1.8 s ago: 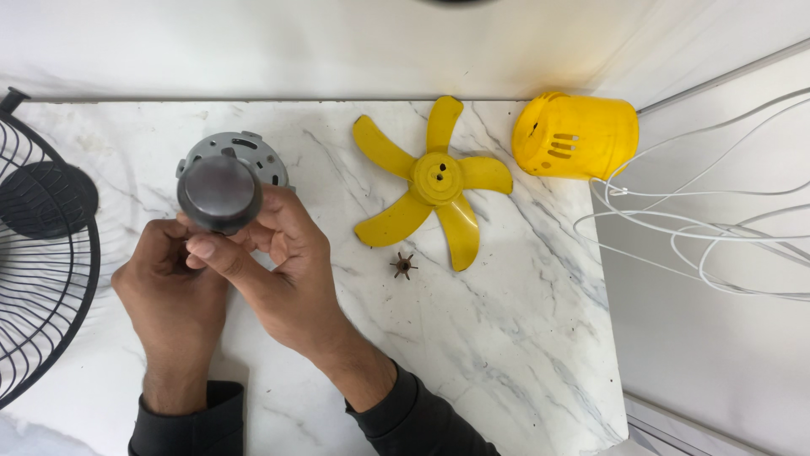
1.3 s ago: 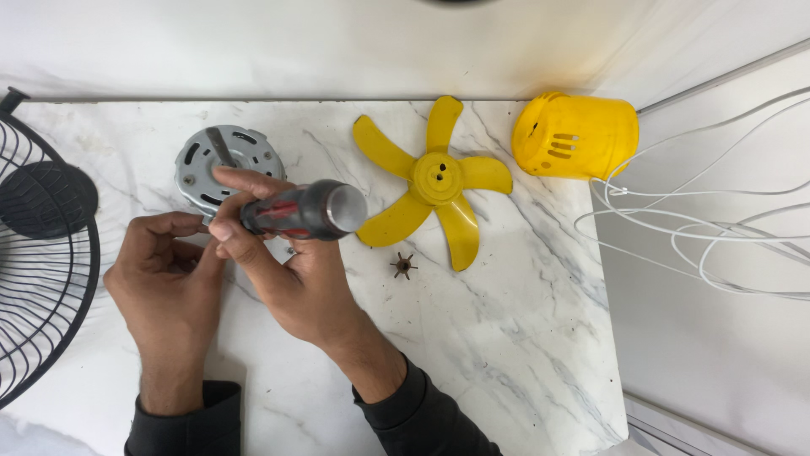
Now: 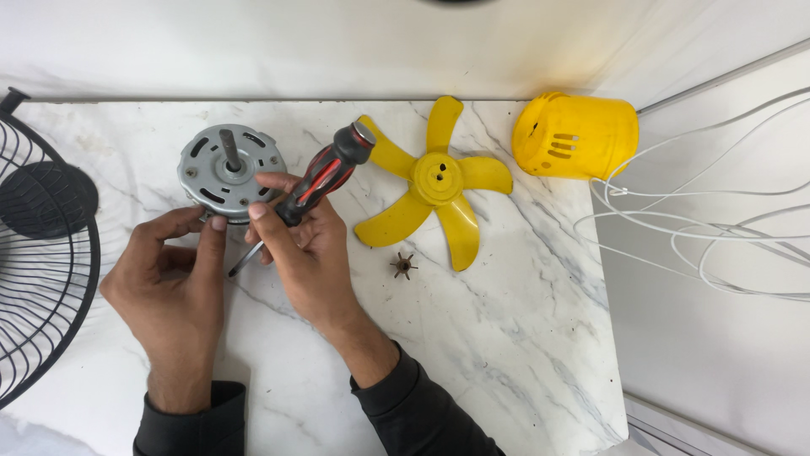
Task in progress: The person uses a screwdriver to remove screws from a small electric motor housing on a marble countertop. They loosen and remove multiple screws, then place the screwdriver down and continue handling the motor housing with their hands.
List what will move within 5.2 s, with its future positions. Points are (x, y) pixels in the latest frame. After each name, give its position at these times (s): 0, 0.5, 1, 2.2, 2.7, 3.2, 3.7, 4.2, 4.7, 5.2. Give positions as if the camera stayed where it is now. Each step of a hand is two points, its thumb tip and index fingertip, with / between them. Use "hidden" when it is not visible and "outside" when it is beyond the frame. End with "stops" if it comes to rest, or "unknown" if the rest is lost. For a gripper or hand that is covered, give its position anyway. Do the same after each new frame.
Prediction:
small metal screw: (206, 217) (200, 212) (210, 222) (217, 219) (188, 223) (146, 210) hidden hidden hidden hidden
left hand: (217, 219)/(197, 214) (207, 218)/(191, 211) (211, 227)/(192, 237) (223, 224)/(211, 220) (192, 231)/(173, 215) (182, 232)/(174, 232) (176, 260)/(176, 224) (233, 242)/(166, 207) (188, 251)/(196, 235) (209, 254)/(219, 239)

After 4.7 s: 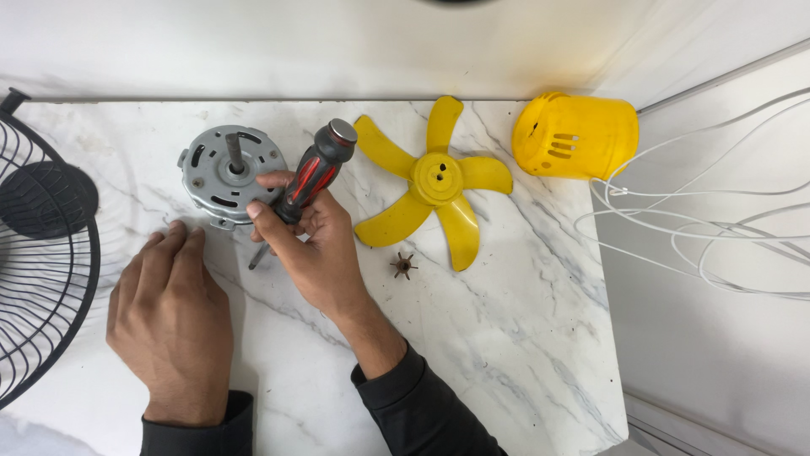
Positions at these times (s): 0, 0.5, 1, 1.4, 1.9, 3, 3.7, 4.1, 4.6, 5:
red and black screwdriver: (302, 191) (302, 191) (304, 191) (304, 190) (307, 189) (312, 188) (312, 188) (312, 188) (312, 188) (329, 194)
left hand: (188, 252)/(195, 236) (208, 254)/(218, 240) (216, 270)/(233, 243) (204, 271)/(218, 248) (199, 259)/(198, 224) (199, 231)/(110, 210) (224, 230)/(147, 204) (215, 225)/(162, 214) (243, 221)/(189, 218) (224, 218)/(190, 219)
right hand: (252, 213)/(259, 183) (253, 213)/(260, 184) (255, 214)/(259, 184) (255, 212)/(259, 183) (257, 211)/(261, 181) (256, 200)/(265, 172) (264, 207)/(269, 180) (262, 206)/(268, 181) (262, 207)/(268, 182) (276, 201)/(286, 172)

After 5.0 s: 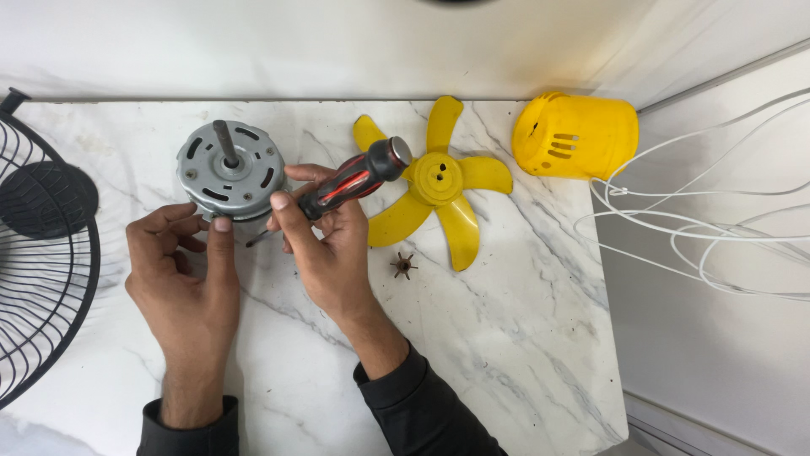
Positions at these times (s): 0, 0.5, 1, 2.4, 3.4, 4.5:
red and black screwdriver: (329, 194) (319, 211) (309, 201) (237, 182) (239, 200) (208, 191)
left hand: (225, 217)/(191, 219) (224, 223)/(182, 215) (221, 226)/(195, 225) (226, 237)/(203, 232) (222, 241)/(204, 228) (229, 240)/(203, 227)
right hand: (276, 201)/(286, 172) (253, 224)/(271, 180) (255, 209)/(260, 163) (201, 222)/(217, 173) (224, 242)/(239, 194) (219, 243)/(233, 185)

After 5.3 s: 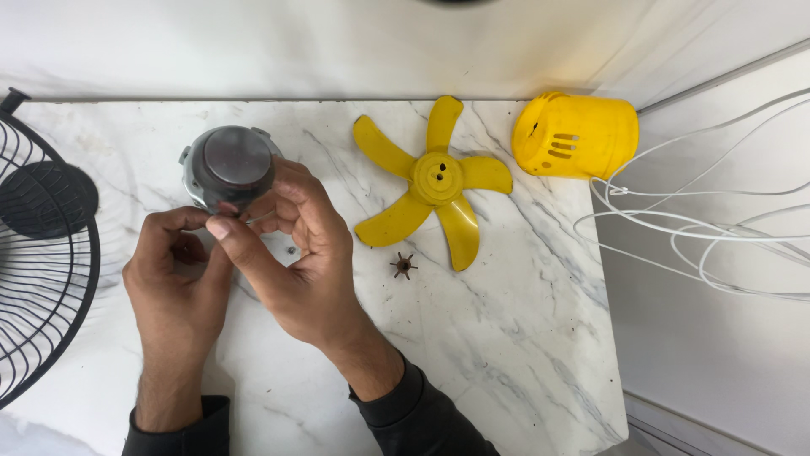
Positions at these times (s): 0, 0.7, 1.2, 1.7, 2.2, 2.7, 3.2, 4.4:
red and black screwdriver: (232, 177) (214, 185) (224, 184) (226, 176) (236, 180) (229, 183) (246, 174) (237, 186)

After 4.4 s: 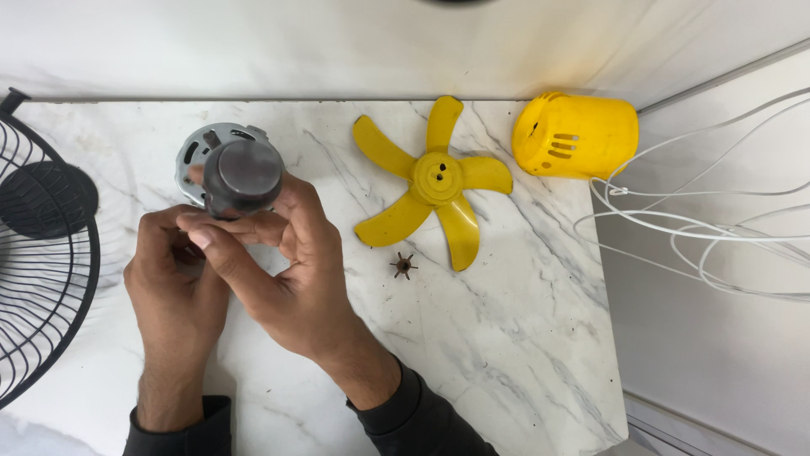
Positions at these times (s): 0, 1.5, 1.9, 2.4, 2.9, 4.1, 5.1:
red and black screwdriver: (237, 185) (208, 202) (220, 193) (199, 180) (217, 191) (242, 182) (292, 198)
left hand: (220, 231)/(200, 223) (223, 226)/(187, 216) (217, 228)/(200, 230) (217, 224)/(201, 230) (223, 234)/(201, 227) (221, 229)/(202, 228) (245, 239)/(198, 219)
right hand: (209, 236)/(236, 191) (207, 232)/(228, 186) (202, 232)/(229, 193) (203, 230)/(226, 182) (203, 235)/(232, 181) (204, 228)/(233, 184) (234, 218)/(267, 160)

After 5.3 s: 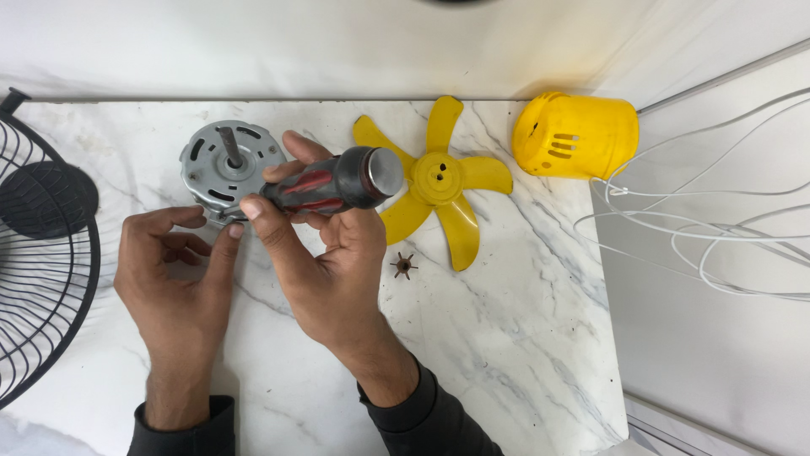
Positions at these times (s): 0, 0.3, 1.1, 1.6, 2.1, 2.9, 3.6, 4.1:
red and black screwdriver: (310, 189) (323, 184) (345, 181) (307, 204) (313, 201) (255, 182) (253, 164) (249, 161)
left hand: (241, 225)/(197, 223) (242, 228)/(210, 226) (244, 235)/(216, 231) (263, 237)/(234, 239) (270, 239)/(241, 242) (257, 231)/(228, 232) (254, 227)/(219, 228) (251, 234)/(218, 227)
right hand: (251, 213)/(290, 153) (273, 201)/(306, 146) (307, 184)/(350, 118) (256, 208)/(294, 142) (260, 207)/(297, 140) (240, 230)/(289, 180) (233, 221)/(267, 177) (241, 222)/(257, 161)

